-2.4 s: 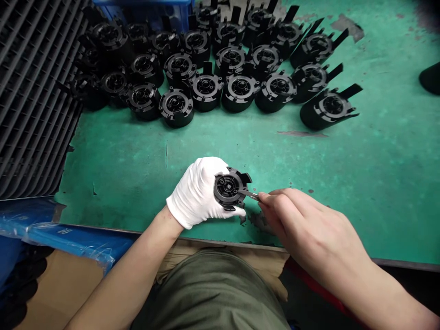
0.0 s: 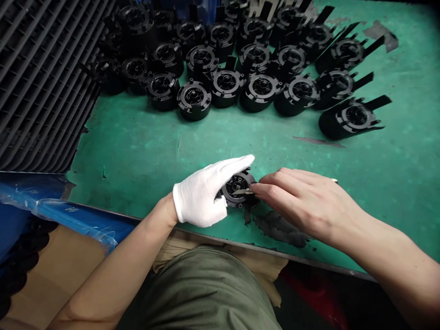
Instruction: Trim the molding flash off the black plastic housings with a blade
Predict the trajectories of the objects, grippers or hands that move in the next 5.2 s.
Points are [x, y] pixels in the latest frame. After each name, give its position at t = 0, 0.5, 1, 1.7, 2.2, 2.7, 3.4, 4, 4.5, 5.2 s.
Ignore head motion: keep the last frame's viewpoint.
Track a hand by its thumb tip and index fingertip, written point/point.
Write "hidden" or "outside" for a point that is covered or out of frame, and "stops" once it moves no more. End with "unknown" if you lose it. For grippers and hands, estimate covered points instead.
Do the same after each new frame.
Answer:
metal trimming knife: [251, 191] [249, 191] [256, 190] [268, 184] [258, 180] [261, 181] [261, 183] [259, 185] [259, 189] [253, 196]
left hand: [221, 199]/[257, 162] [222, 199]/[258, 162] [222, 198]/[257, 162] [229, 186]/[236, 146] [246, 212]/[238, 158] [249, 212]/[239, 161] [251, 212]/[240, 168] [251, 207]/[240, 176] [253, 207]/[243, 177] [252, 211]/[241, 172]
right hand: [271, 190]/[256, 190] [272, 192]/[253, 193] [270, 194]/[256, 195] [276, 194]/[269, 184] [275, 189]/[263, 176] [280, 189]/[264, 177] [278, 192]/[263, 178] [289, 195]/[262, 179] [290, 202]/[263, 185] [279, 213]/[257, 189]

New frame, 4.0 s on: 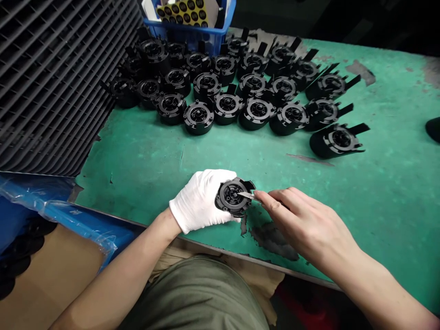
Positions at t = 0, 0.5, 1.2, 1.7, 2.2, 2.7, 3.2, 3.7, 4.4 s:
black plastic housing: [234, 196] [234, 197] [233, 196] [236, 197] [239, 196] [239, 200] [238, 200] [238, 200] [238, 205]
metal trimming knife: [254, 197] [254, 201] [248, 207] [256, 204] [269, 214] [263, 199] [259, 195] [260, 199] [265, 208]
left hand: [246, 218]/[237, 187] [248, 218]/[239, 189] [247, 221]/[238, 184] [238, 231]/[225, 177] [235, 221]/[244, 184] [249, 227]/[240, 180] [251, 225]/[240, 188] [251, 225]/[240, 187] [250, 232]/[226, 189]
right hand: [281, 207]/[257, 192] [282, 214]/[257, 197] [271, 224]/[252, 201] [271, 211]/[259, 197] [279, 223]/[271, 211] [278, 209]/[268, 195] [279, 201]/[264, 191] [288, 208]/[263, 195] [286, 221]/[272, 204]

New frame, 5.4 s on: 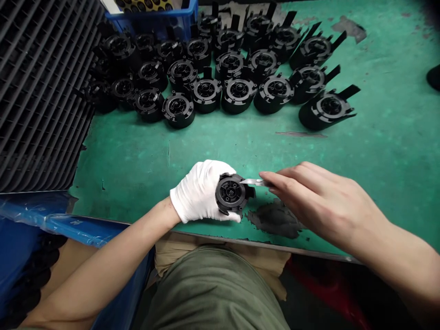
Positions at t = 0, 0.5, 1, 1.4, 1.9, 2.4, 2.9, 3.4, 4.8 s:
black plastic housing: [232, 192] [232, 194] [234, 187] [234, 199] [236, 201] [236, 201] [236, 200] [236, 201] [230, 199]
metal trimming knife: [259, 182] [252, 196] [268, 199] [266, 215] [250, 216] [248, 214] [251, 211] [257, 212] [254, 189]
left hand: [243, 224]/[236, 181] [251, 222]/[232, 184] [249, 219]/[218, 187] [247, 231]/[213, 214] [256, 228]/[237, 174] [254, 227]/[236, 176] [255, 227]/[236, 176] [255, 228]/[235, 176] [245, 237]/[239, 185]
right hand: [279, 191]/[262, 180] [262, 204]/[257, 190] [268, 205]/[266, 197] [277, 230]/[268, 201] [278, 240]/[254, 219] [293, 245]/[254, 215] [296, 241]/[257, 213] [286, 241]/[257, 220] [269, 189]/[260, 186]

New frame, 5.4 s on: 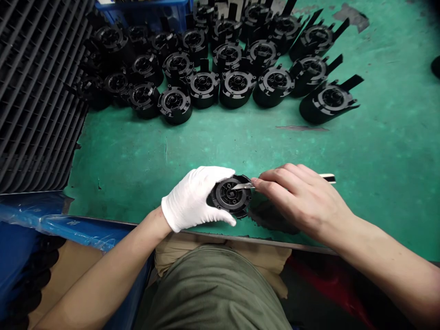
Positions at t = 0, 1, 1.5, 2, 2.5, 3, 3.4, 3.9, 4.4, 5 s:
metal trimming knife: [251, 185] [254, 192] [258, 193] [255, 196] [254, 201] [258, 198] [253, 199] [251, 203] [267, 224] [251, 214]
left hand: [245, 234]/[238, 181] [240, 233]/[237, 176] [242, 232]/[237, 178] [244, 233]/[239, 177] [243, 231]/[239, 179] [241, 233]/[230, 184] [239, 236]/[219, 187] [238, 234]/[217, 186] [237, 254]/[218, 195] [247, 240]/[225, 178]
right hand: [269, 186]/[256, 184] [273, 198]/[262, 196] [272, 200]/[267, 195] [273, 206]/[265, 206] [271, 212]/[263, 208] [266, 210]/[267, 209] [261, 207]/[260, 207] [262, 210]/[259, 210] [266, 228]/[266, 226] [258, 226]/[253, 205]

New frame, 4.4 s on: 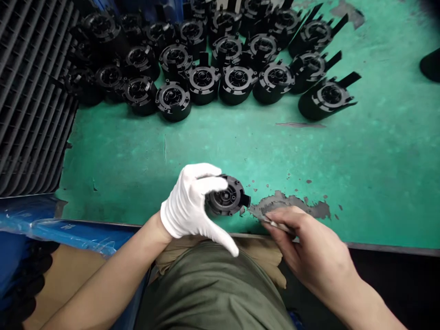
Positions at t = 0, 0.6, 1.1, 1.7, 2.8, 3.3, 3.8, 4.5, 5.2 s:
metal trimming knife: [269, 221] [254, 212] [250, 211] [251, 210] [252, 209] [270, 202] [252, 191] stops
left hand: [242, 251]/[221, 194] [250, 237]/[227, 176] [250, 224]/[235, 184] [251, 222]/[232, 190] [250, 216]/[235, 188] [238, 223]/[240, 174] [240, 226]/[240, 175] stops
right hand: [269, 225]/[269, 222] [261, 222]/[256, 203] [257, 220]/[254, 204] [259, 220]/[255, 207] [258, 219]/[256, 202] [276, 206]/[268, 193] [267, 195]/[256, 194] [268, 195]/[255, 194] [276, 197]/[250, 199]

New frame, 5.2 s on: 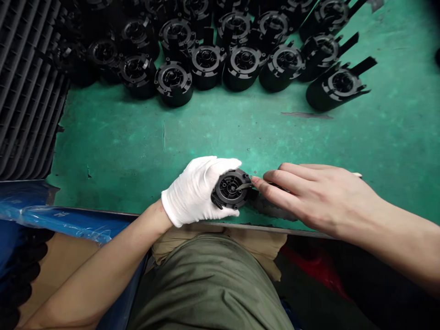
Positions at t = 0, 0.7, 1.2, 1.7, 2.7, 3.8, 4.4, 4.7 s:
black plastic housing: [231, 189] [231, 189] [222, 181] [215, 176] [228, 180] stops
metal trimming knife: [253, 184] [252, 187] [272, 159] [269, 159] [257, 165] [248, 167] [269, 161] [253, 177]
left hand: [241, 217]/[242, 165] [240, 216]/[242, 165] [227, 217]/[220, 145] [215, 201]/[216, 139] [244, 209]/[233, 149] [240, 206]/[233, 152] [253, 213]/[227, 167] [253, 210]/[226, 167]
right hand: [279, 187]/[252, 189] [274, 184]/[257, 187] [276, 169]/[265, 155] [273, 169]/[265, 157] [270, 169]/[257, 163] [269, 164]/[244, 166] [284, 173]/[271, 161] [269, 188]/[259, 180]

